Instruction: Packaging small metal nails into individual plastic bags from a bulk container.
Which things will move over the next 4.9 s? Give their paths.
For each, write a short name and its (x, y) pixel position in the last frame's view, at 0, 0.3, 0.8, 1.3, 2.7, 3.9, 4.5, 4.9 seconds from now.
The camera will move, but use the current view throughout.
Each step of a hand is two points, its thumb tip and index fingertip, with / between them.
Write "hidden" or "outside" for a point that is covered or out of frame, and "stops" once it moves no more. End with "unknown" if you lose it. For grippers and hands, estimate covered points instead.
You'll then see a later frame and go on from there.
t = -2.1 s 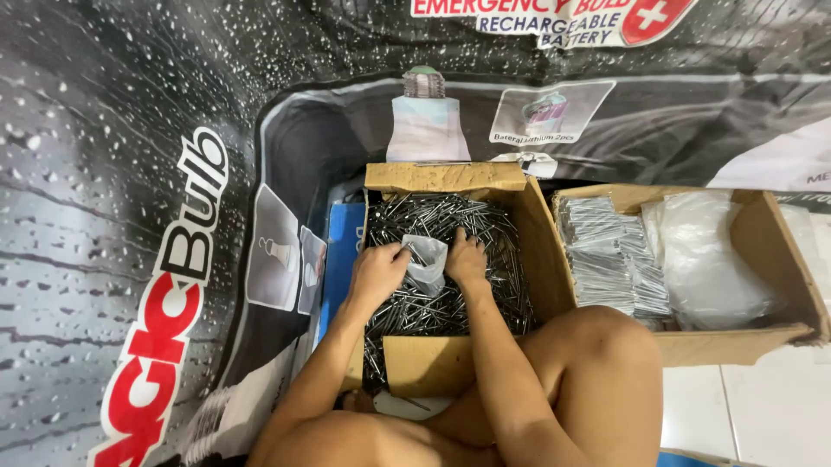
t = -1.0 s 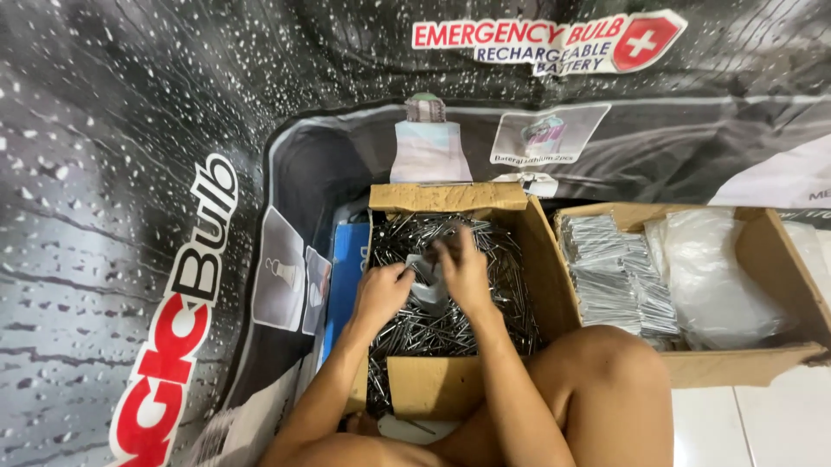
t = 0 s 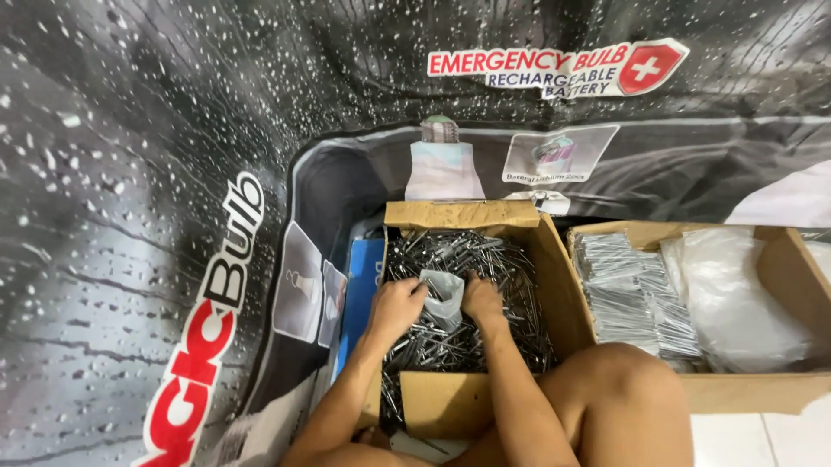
left hand: (429, 292)/(429, 302) (426, 292)/(425, 303) (428, 290)/(426, 302) (428, 292)/(426, 306) (428, 286)/(429, 299) (418, 270)/(414, 270) (440, 269)/(433, 249) (423, 283)/(412, 262)
right hand: (467, 291)/(472, 275) (467, 290)/(471, 289) (468, 289)/(475, 287) (467, 283)/(479, 290) (440, 293)/(440, 283) (422, 285)/(421, 277) (445, 268)/(450, 266) (471, 292)/(473, 279)

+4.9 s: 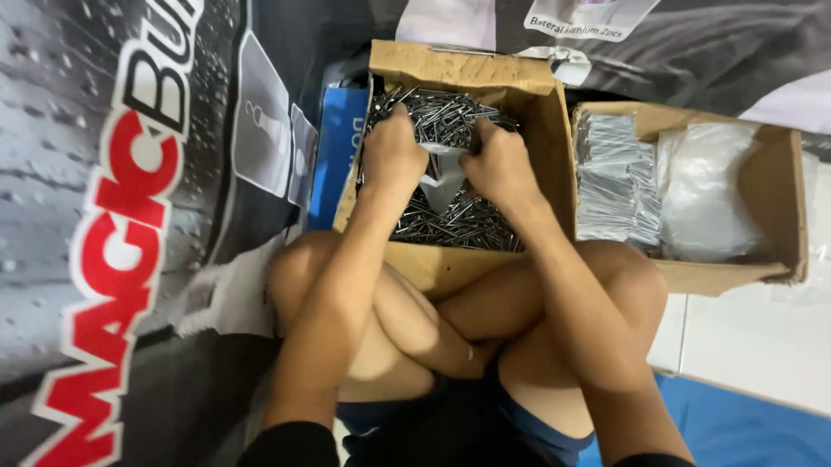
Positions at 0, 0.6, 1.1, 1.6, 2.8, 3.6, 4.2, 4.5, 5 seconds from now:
small clear plastic bag: (443, 175) (437, 162) (429, 158) (430, 169) (420, 172) (468, 164) (473, 149) (457, 144) (466, 149)
few metal nails: hidden hidden hidden hidden hidden (539, 177) (545, 168) (468, 136) (476, 162)
left hand: (412, 143)/(399, 116) (420, 148)/(418, 155) (412, 143)/(403, 145) (408, 148)/(410, 136) (394, 166)/(411, 161) (451, 150)/(462, 151) (450, 144)/(479, 128) (446, 145)/(473, 124) (446, 151)/(478, 129)
right hand: (463, 160)/(468, 146) (461, 156)/(470, 154) (465, 120)/(473, 141) (463, 173)/(472, 178) (489, 192)/(488, 188) (532, 171)/(529, 168) (563, 168)/(603, 166) (468, 140)/(475, 125) (470, 158)/(479, 143)

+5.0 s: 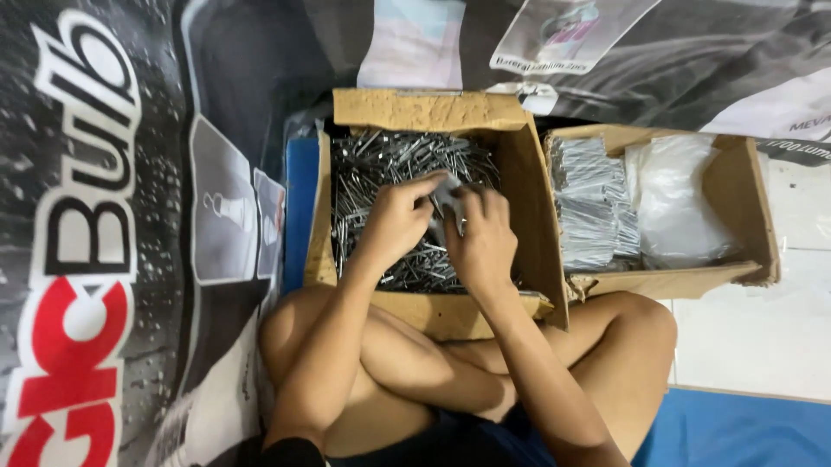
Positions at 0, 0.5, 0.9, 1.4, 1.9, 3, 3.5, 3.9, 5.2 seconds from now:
small clear plastic bag: (445, 204) (440, 213) (434, 221) (430, 222) (449, 219) (446, 219) (447, 218) (444, 217) (437, 211)
left hand: (426, 210)/(457, 185) (426, 205)/(410, 183) (418, 214)/(412, 224) (415, 214)/(412, 224) (438, 216)/(433, 227) (432, 211)/(430, 224) (434, 209)/(428, 223) (431, 207)/(426, 221) (411, 190)/(408, 189)
right hand: (450, 210)/(458, 195) (457, 219)/(465, 233) (491, 200)/(486, 212) (468, 233)/(479, 227) (521, 218)/(525, 219) (479, 210)/(486, 197) (476, 241)/(479, 227) (495, 212)/(503, 208) (469, 194)/(474, 207)

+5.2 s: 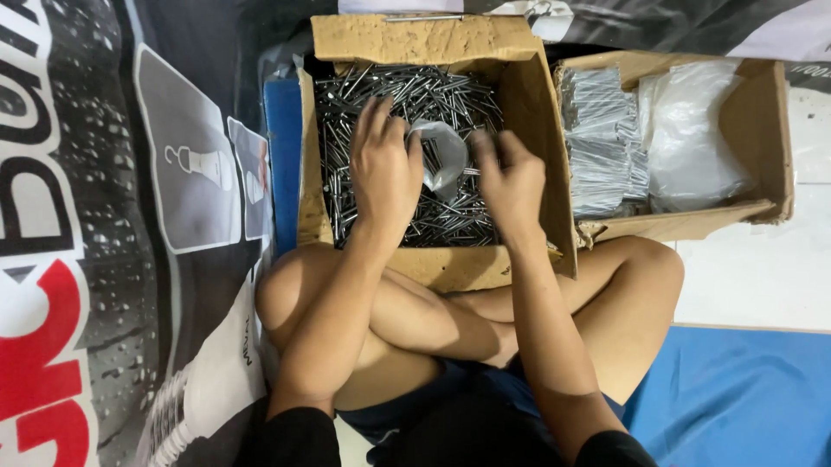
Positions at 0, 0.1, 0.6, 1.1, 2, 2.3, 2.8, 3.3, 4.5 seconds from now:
small clear plastic bag: (441, 157) (443, 158) (459, 159) (450, 157) (451, 160) (451, 160) (446, 158) (439, 159) (442, 164)
left hand: (412, 134)/(408, 133) (415, 134)/(412, 134) (443, 136)/(440, 131) (431, 131)/(426, 132) (433, 137)/(428, 137) (433, 136)/(427, 138) (425, 135)/(421, 140) (419, 136)/(416, 137) (430, 139)/(424, 139)
right hand: (477, 137)/(482, 152) (501, 128)/(507, 140) (484, 186)/(482, 176) (489, 175)/(480, 170) (473, 179)/(483, 165) (477, 174)/(481, 157) (466, 181)/(472, 175) (477, 196)/(489, 193) (445, 147)/(455, 138)

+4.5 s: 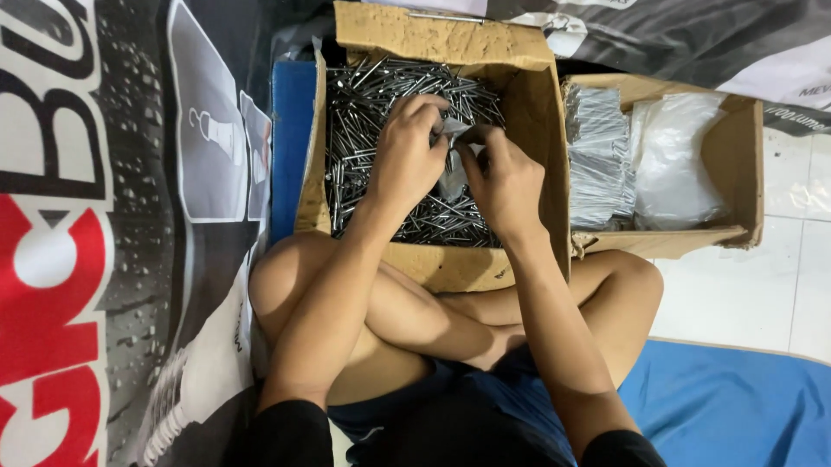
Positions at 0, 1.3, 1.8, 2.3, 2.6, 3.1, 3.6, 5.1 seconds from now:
small clear plastic bag: (453, 162) (460, 156) (463, 162) (468, 163) (467, 164) (460, 155) (468, 163) (472, 161)
right hand: (461, 145)/(472, 137) (464, 165)/(488, 154) (493, 146)/(489, 173) (474, 177)/(476, 173) (522, 144)/(534, 126) (459, 171)/(457, 162) (464, 184)/(473, 172) (582, 147)/(615, 127)

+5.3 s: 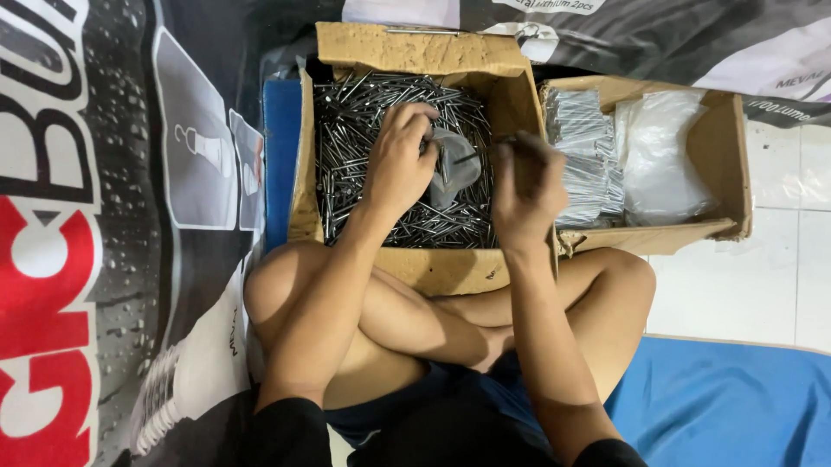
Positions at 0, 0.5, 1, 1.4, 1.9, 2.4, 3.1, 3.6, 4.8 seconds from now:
right hand: (511, 150)/(527, 135) (480, 147)/(494, 133) (450, 187)/(463, 183) (457, 192)/(466, 193) (462, 193)/(467, 187) (477, 172)/(485, 173) (463, 191)/(468, 185) (509, 150)/(560, 119) (460, 178)/(456, 164)

